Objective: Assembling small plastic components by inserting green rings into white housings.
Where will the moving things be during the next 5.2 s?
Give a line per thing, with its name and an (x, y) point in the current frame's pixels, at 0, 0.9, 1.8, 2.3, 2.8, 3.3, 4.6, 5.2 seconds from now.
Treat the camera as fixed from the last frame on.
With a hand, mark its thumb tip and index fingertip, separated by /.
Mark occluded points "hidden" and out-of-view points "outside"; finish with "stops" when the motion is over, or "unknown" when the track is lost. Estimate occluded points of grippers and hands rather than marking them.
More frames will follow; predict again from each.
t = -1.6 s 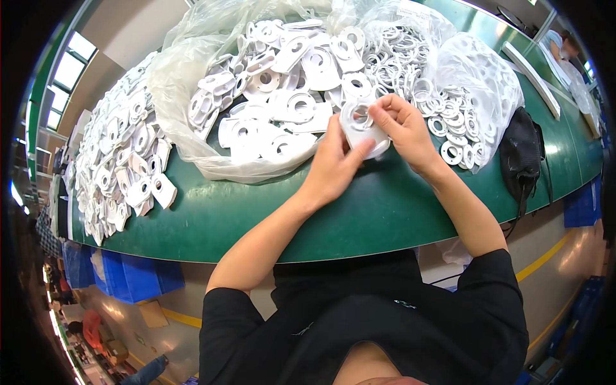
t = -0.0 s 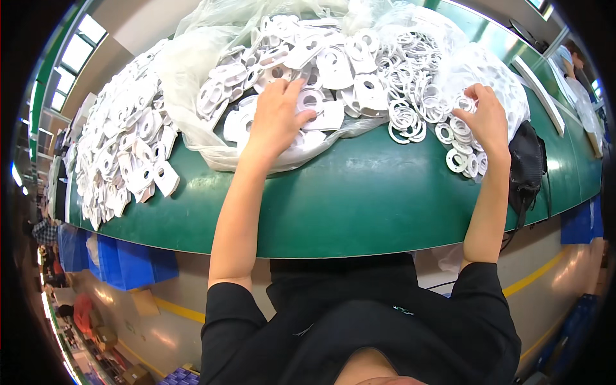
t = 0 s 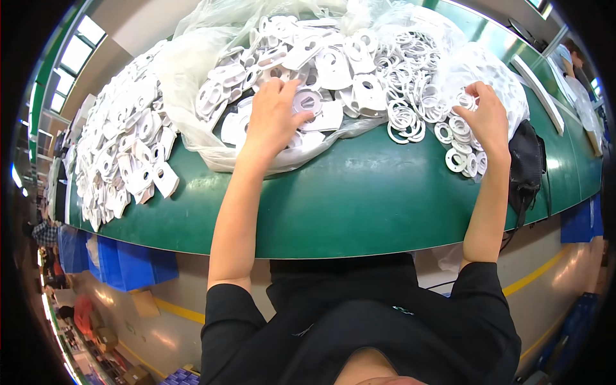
white plastic housing: (303, 102) (354, 136) (375, 153) (372, 154) (374, 154) (374, 153) (375, 135) (373, 151)
flat white ring: (466, 102) hidden (377, 140) (376, 140) (378, 142) (378, 139) (369, 128) (364, 146)
thin white retaining ring: hidden hidden (379, 142) (377, 142) (378, 142) (378, 140) (369, 129) (364, 147)
left hand: (306, 109)/(297, 84) (343, 119)/(363, 122) (370, 162)/(380, 134) (373, 150)/(378, 133) (376, 152)/(382, 132) (371, 138)/(383, 132) (365, 132)/(372, 130) (356, 129)/(354, 141)
right hand: (460, 108)/(471, 95) (404, 104)/(400, 88) (383, 128)/(376, 122) (379, 128)/(373, 119) (379, 126)/(372, 124) (378, 128)/(375, 119) (382, 113)/(376, 119) (370, 133)/(370, 133)

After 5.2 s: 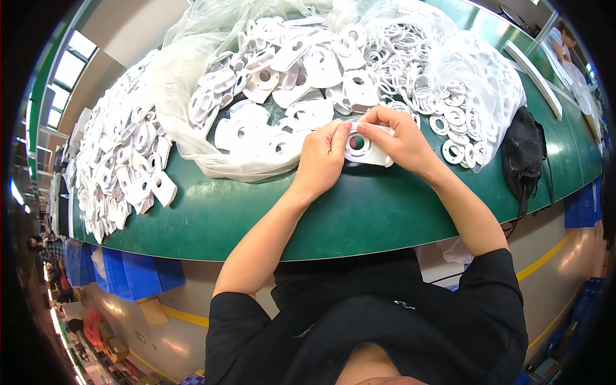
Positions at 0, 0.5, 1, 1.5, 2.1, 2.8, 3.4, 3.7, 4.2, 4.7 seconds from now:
white plastic housing: (367, 147) (369, 134) (363, 136) hidden hidden hidden hidden hidden hidden hidden
white plastic housing: hidden hidden hidden hidden (242, 109) (325, 95) (340, 118) (346, 124) (348, 130) (341, 124)
flat white ring: (357, 142) (368, 120) (358, 123) hidden hidden hidden hidden hidden hidden hidden
thin white retaining ring: (357, 143) (368, 121) (359, 124) hidden hidden hidden hidden hidden hidden hidden
flat white ring: hidden hidden hidden hidden hidden (449, 98) (441, 99) (414, 87) (349, 119) (338, 112)
left hand: (348, 125)/(347, 138) (366, 146)/(355, 134) (357, 141)/(353, 131) (114, 89)/(119, 92) (279, 126)/(256, 107) (305, 91)/(312, 88) (321, 116)/(339, 103) (355, 139)/(350, 113) (330, 116)/(353, 116) (339, 119)/(343, 111)
right hand: (362, 129)/(362, 129) (360, 126)/(372, 121) (372, 118)/(372, 126) (369, 124)/(369, 127) (368, 131)/(369, 130) (447, 105)/(452, 90) (441, 100)/(448, 91) (413, 87)/(414, 77) (379, 113)/(378, 106) (418, 81)/(420, 81)

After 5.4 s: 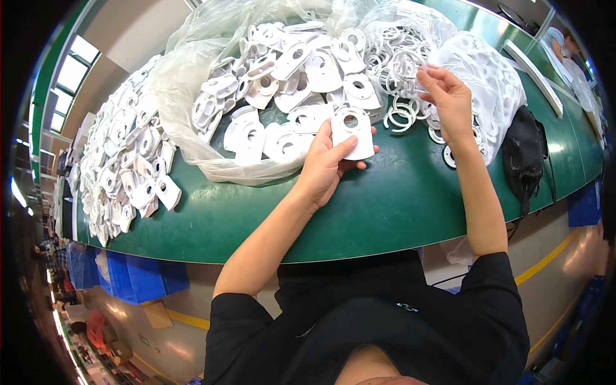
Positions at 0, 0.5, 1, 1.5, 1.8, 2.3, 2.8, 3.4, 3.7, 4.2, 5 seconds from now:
white plastic housing: (352, 132) (353, 130) (355, 132) (365, 146) (371, 154) (365, 149) (366, 164) (369, 134) (371, 146) (373, 129) (351, 144)
flat white ring: (350, 121) (351, 119) (353, 121) (368, 132) (376, 141) (370, 137) (370, 153) (362, 130) (362, 146) (368, 118) (350, 131)
thin white retaining ring: (415, 65) (419, 73) (414, 70) (371, 134) (377, 143) (370, 138) (371, 154) (362, 131) (362, 147) (368, 119) (351, 132)
left hand: (356, 135)/(352, 114) (361, 144)/(352, 110) (360, 143)/(355, 113) (366, 157)/(369, 125) (368, 164)/(380, 132) (370, 148)/(372, 129) (357, 140)/(353, 145) (346, 125)/(357, 124) (350, 131)/(350, 144) (372, 141)/(356, 131) (346, 146)/(349, 139)
right hand: (421, 74)/(420, 68) (424, 74)/(421, 72) (423, 73)/(420, 69) (380, 117)/(366, 112) (376, 132)/(366, 126) (375, 121)/(366, 112) (371, 135)/(374, 137) (375, 111)/(366, 116) (369, 128)/(365, 127) (377, 112)/(376, 118) (371, 128)/(363, 131)

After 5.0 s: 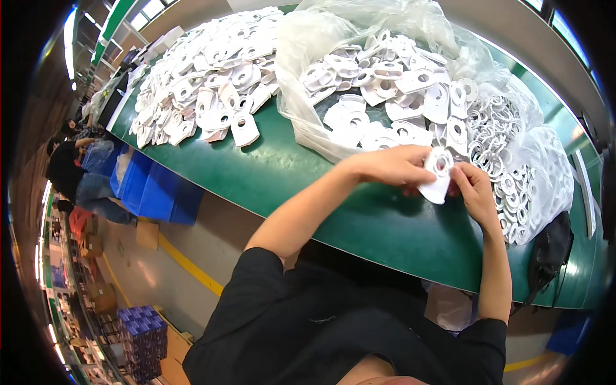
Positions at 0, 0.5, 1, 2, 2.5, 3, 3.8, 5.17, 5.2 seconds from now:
white plastic housing: hidden hidden hidden (441, 172) (431, 155) (439, 167) (443, 191) (458, 191) (457, 190)
flat white ring: hidden hidden hidden (450, 165) (433, 144) (443, 157) (452, 182) stops
thin white retaining ring: hidden hidden hidden hidden (465, 181) (473, 166) (452, 184) stops
left hand: (434, 174)/(435, 170) (264, 21)/(248, 24) (338, 69)/(333, 60) (439, 155)/(451, 157) (424, 138)/(438, 142) (438, 178)/(445, 156) (447, 187)/(453, 173) (454, 167)/(448, 177) (453, 168)/(446, 176)
right hand: (453, 170)/(444, 169) (460, 164)/(456, 161) (500, 150)/(498, 148) (447, 177)/(450, 161) (464, 182)/(473, 182) (478, 161)/(473, 153) (454, 175)/(448, 164) (465, 166)/(457, 166) (463, 167)/(455, 167)

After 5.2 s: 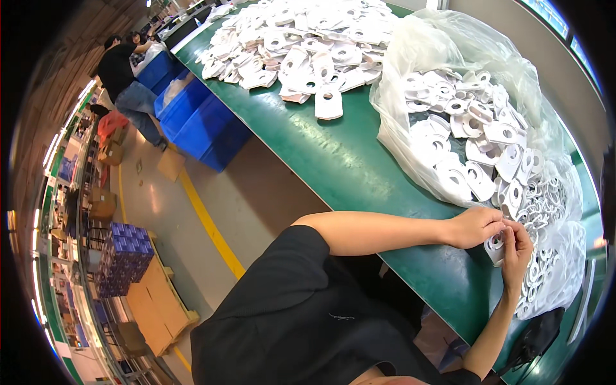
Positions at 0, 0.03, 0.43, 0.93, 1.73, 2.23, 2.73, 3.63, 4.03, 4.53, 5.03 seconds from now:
white plastic housing: (496, 246) (495, 246) (491, 253) (506, 229) (513, 213) hidden hidden hidden hidden hidden hidden
white plastic housing: (479, 181) (479, 181) (479, 181) (479, 181) (479, 181) (479, 181) (479, 181) (496, 181) (484, 223) stops
flat white ring: (497, 239) (496, 238) (491, 242) (508, 225) (517, 203) hidden hidden hidden hidden hidden hidden
thin white retaining ring: (497, 240) (496, 239) (491, 243) (508, 226) (517, 204) hidden hidden hidden hidden hidden hidden
flat white ring: hidden hidden hidden hidden hidden hidden hidden (528, 256) (519, 225) (488, 214) (493, 217)
left hand: (503, 224)/(493, 231) (502, 224)/(492, 229) (497, 228)/(482, 228) (493, 241)/(494, 219) (506, 222)/(511, 201) outside (426, 58)/(421, 33) (495, 182)/(501, 172) (495, 199)/(498, 209) (493, 211)/(498, 216) (495, 228)/(495, 223)
right hand: (510, 227)/(503, 224) (508, 227)/(501, 225) (502, 229)/(497, 235) (518, 223)/(514, 225) (533, 225)/(517, 232) (522, 222)/(508, 225) (517, 221)/(507, 225) (522, 260)/(537, 249) (512, 233)/(528, 223) (528, 221)/(531, 214) (550, 227)/(553, 220)

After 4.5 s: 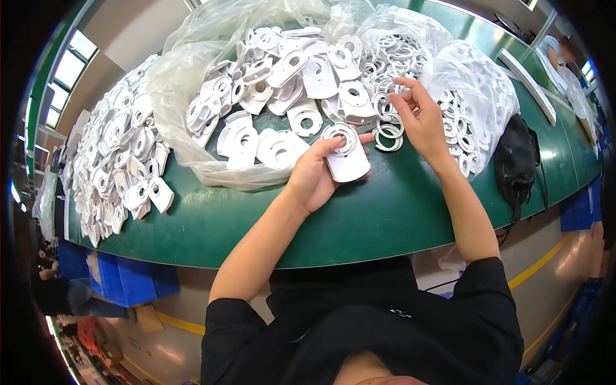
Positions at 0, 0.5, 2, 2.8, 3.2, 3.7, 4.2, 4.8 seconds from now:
white plastic housing: (345, 153) (350, 149) (352, 151) (367, 171) (368, 168) (369, 182) (363, 187) (360, 181)
flat white ring: (340, 141) (349, 137) (354, 140) (369, 159) (371, 156) (372, 171) (368, 177) (365, 171)
thin white retaining ring: hidden (414, 84) (355, 139) (370, 160) (371, 157) (374, 172) (369, 177) (366, 172)
left hand: (340, 135)/(355, 130) (357, 145)/(359, 136) (353, 149)/(357, 136) (358, 150)/(351, 156) (358, 146)/(353, 156) (362, 153)/(357, 165) (352, 144)/(358, 173) (355, 157)/(353, 163)
right hand: (390, 101)/(388, 91) (418, 80)/(416, 71) (364, 122)/(361, 122) (363, 140)/(374, 142) (367, 138)/(375, 143) (368, 153)/(382, 154) (362, 158)/(379, 158) (363, 154)/(378, 155)

